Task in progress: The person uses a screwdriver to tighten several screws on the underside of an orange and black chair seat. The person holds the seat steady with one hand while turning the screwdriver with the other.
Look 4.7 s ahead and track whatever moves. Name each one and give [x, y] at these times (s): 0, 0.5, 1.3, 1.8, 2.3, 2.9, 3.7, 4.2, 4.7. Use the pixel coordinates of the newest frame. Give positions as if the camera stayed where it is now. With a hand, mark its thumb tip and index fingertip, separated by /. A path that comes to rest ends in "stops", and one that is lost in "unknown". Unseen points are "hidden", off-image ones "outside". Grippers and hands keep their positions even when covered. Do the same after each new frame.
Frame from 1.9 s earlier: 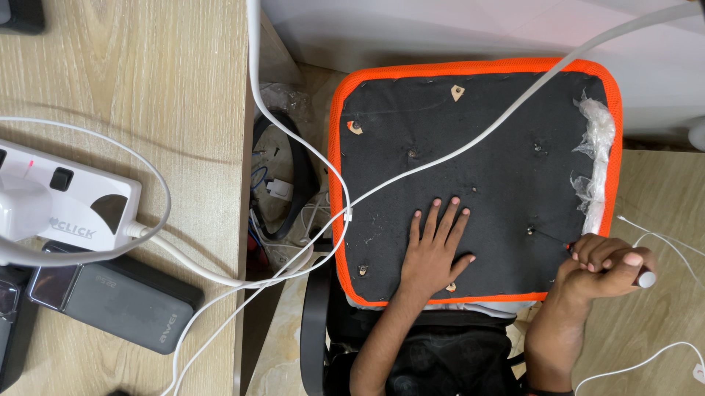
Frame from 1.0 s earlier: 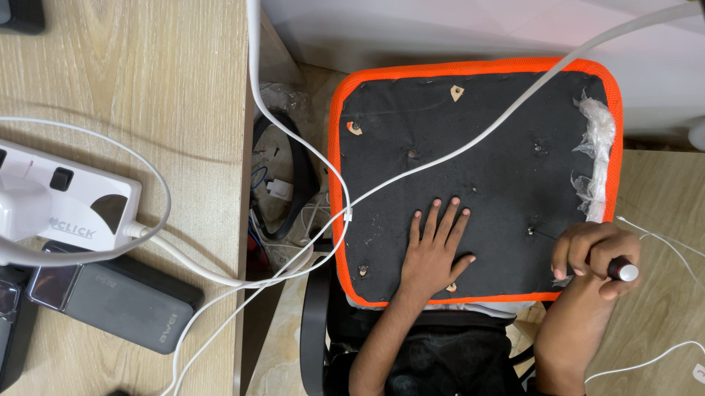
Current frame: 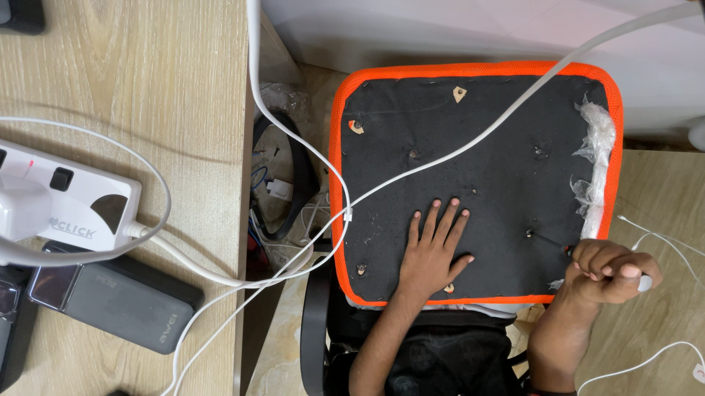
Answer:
orange and black chair seat: [476, 184] [476, 184] [478, 182] [478, 183] [479, 183] [499, 175] [551, 185] stops
red and black screwdriver: [586, 257] [586, 257] [565, 207] [620, 231] [576, 236] [618, 235] [565, 257] [496, 234] [490, 245]
left hand: [474, 257]/[465, 213] [474, 257]/[465, 213] [476, 256]/[466, 214] [419, 233]/[374, 201] [392, 242]/[340, 213] [398, 232]/[361, 191] [418, 237]/[442, 205] [420, 236]/[426, 230] [421, 234]/[425, 231]
right hand: [634, 269]/[616, 274] [639, 269]/[615, 272] [543, 210]/[544, 228] [594, 223]/[570, 218] [555, 210]/[556, 206] [592, 213]/[610, 208] [513, 246]/[534, 245] [452, 230]/[466, 227] [443, 238]/[457, 233]

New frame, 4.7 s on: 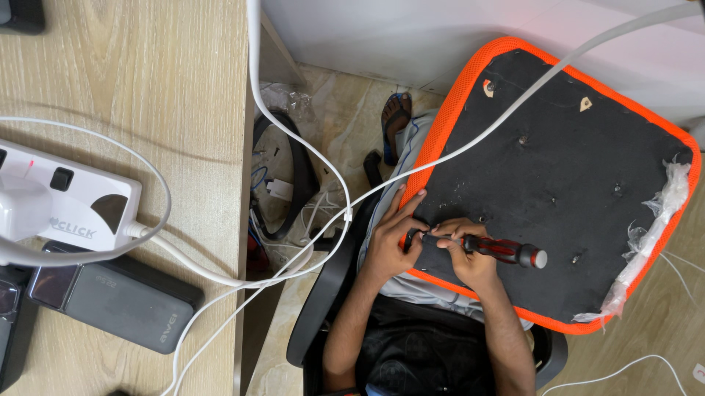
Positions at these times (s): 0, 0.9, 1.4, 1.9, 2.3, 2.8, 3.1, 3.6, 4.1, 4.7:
red and black screwdriver: [487, 246] [472, 244] [472, 248] [468, 269] [463, 276] [466, 271] [462, 270] [451, 265] [465, 258] [450, 255]
left hand: [418, 235]/[422, 232] [415, 240]/[414, 237] [422, 238]/[422, 232] [425, 239]/[423, 230] [425, 241]/[430, 232] [423, 237]/[426, 232] [424, 235]/[429, 230] [420, 242]/[431, 234] [423, 239]/[422, 234] [417, 239]/[419, 204]
right hand: [440, 239]/[455, 234] [434, 236]/[442, 235] [451, 271]/[464, 227] [488, 307]/[469, 278] [460, 303]/[463, 296] [487, 316]/[481, 270] [477, 312]/[478, 273] [467, 265]/[444, 231] [418, 253]/[422, 237] [423, 249]/[424, 245]

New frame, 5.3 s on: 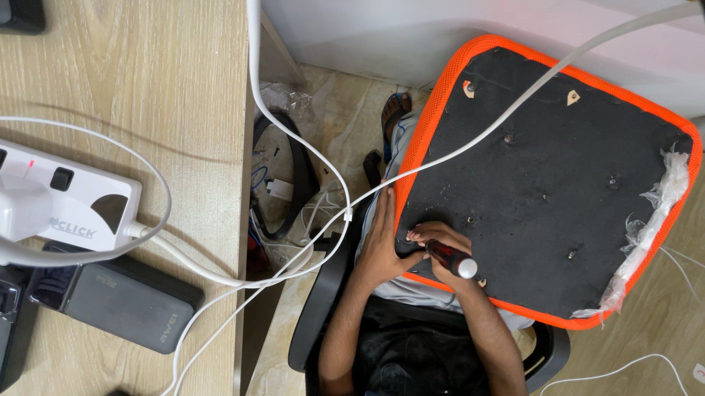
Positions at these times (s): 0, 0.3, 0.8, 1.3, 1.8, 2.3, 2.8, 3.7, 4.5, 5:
orange and black chair seat: [540, 181] [537, 181] [518, 183] stops
red and black screwdriver: [442, 253] [454, 237] [425, 259] [428, 247] [445, 260] [436, 259] [438, 262] [437, 262] [439, 260] [438, 267]
left hand: [428, 256]/[388, 189] [423, 256]/[384, 189] [385, 260]/[367, 199] [380, 223]/[363, 192] [391, 222]/[375, 188] [402, 219]/[413, 187] [397, 213]/[404, 181] [398, 213]/[405, 182] [399, 212]/[404, 181] [388, 238]/[399, 228]
right hand: [421, 242]/[418, 237] [419, 244]/[417, 235] [398, 252]/[393, 247] [397, 254]/[401, 244] [407, 253]/[415, 247] [404, 251]/[399, 250] [403, 251]/[405, 248] [399, 255]/[401, 250] [404, 251]/[408, 248] [406, 253]/[404, 255]

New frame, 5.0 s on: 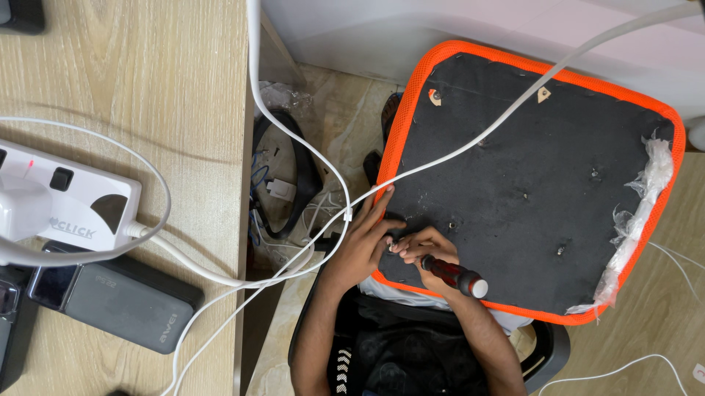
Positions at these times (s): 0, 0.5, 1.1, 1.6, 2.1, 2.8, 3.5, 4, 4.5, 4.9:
red and black screwdriver: [439, 268] [444, 262] [454, 250] [458, 253] [439, 268] [430, 261] [424, 251] [392, 275] [403, 282] [429, 263]
left hand: [390, 239]/[400, 229] [394, 254]/[390, 245] [394, 253]/[389, 244] [392, 255]/[390, 245] [392, 252]/[387, 245] [387, 220]/[388, 186] stops
right hand: [407, 254]/[406, 256] [404, 257]/[406, 248] [409, 254]/[411, 240] [416, 248]/[439, 219] [402, 259]/[412, 250] [400, 255]/[400, 250] [404, 252]/[398, 247] [397, 254]/[390, 253] [397, 253]/[389, 255] [393, 256]/[396, 251]

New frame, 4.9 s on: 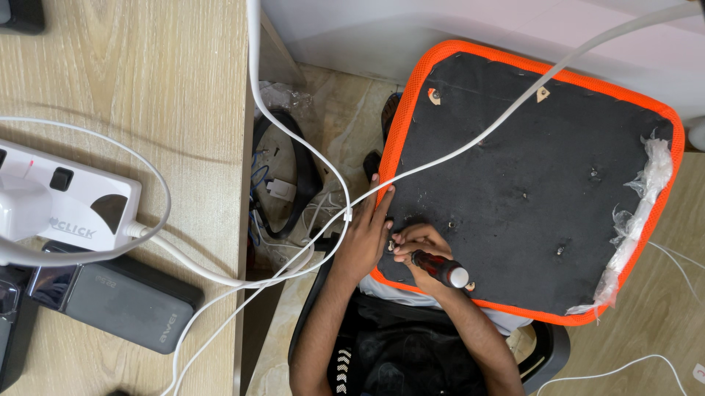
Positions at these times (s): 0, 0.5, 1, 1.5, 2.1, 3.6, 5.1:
orange and black chair seat: [521, 183] [521, 183] [521, 183] [521, 183] [521, 183] [517, 182] [500, 182]
red and black screwdriver: [430, 263] [440, 248] [421, 276] [428, 274] [428, 268] [512, 234] [612, 240]
left hand: [391, 222]/[390, 188] [391, 221]/[390, 188] [392, 223]/[391, 188] [391, 222]/[390, 188] [391, 223]/[390, 188] [427, 247]/[420, 243] [468, 257]/[463, 254]
right hand: [394, 256]/[397, 251] [407, 254]/[404, 244] [400, 263]/[398, 254] [402, 254]/[398, 252] [405, 256]/[403, 253] [466, 237]/[466, 239] [560, 230]/[561, 232]

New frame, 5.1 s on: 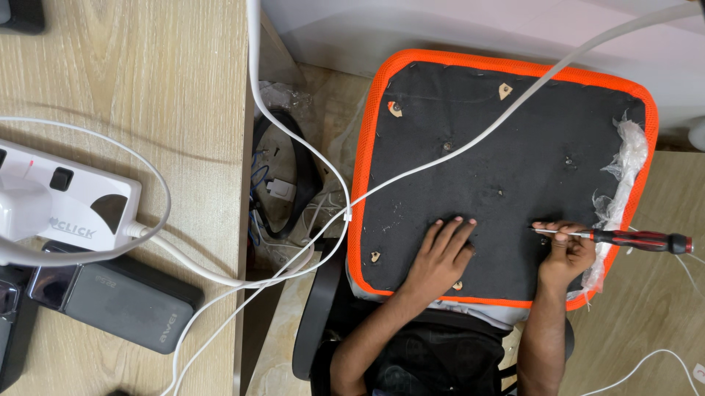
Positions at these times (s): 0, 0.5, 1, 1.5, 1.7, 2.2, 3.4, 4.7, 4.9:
orange and black chair seat: [500, 180] [513, 177] [511, 177] [513, 178] [513, 178] [518, 182] [511, 180] stops
red and black screwdriver: [613, 238] [623, 240] [619, 239] [621, 240] [620, 241] [587, 252] [451, 250] [495, 235] [489, 247]
left hand: [468, 255]/[463, 252] [437, 229]/[447, 217] [440, 234]/[448, 226] [442, 230]/[449, 224] [443, 238]/[450, 230] [447, 233]/[454, 226] [436, 228]/[445, 209] [443, 231]/[445, 208] [443, 232]/[443, 208]
right hand: [560, 228]/[561, 230] [569, 229]/[571, 230] [566, 230]/[566, 233] [566, 232]/[566, 234] [567, 233]/[567, 235] [529, 239]/[531, 237] [443, 233]/[446, 231] [456, 232]/[457, 224] [455, 233]/[455, 231]

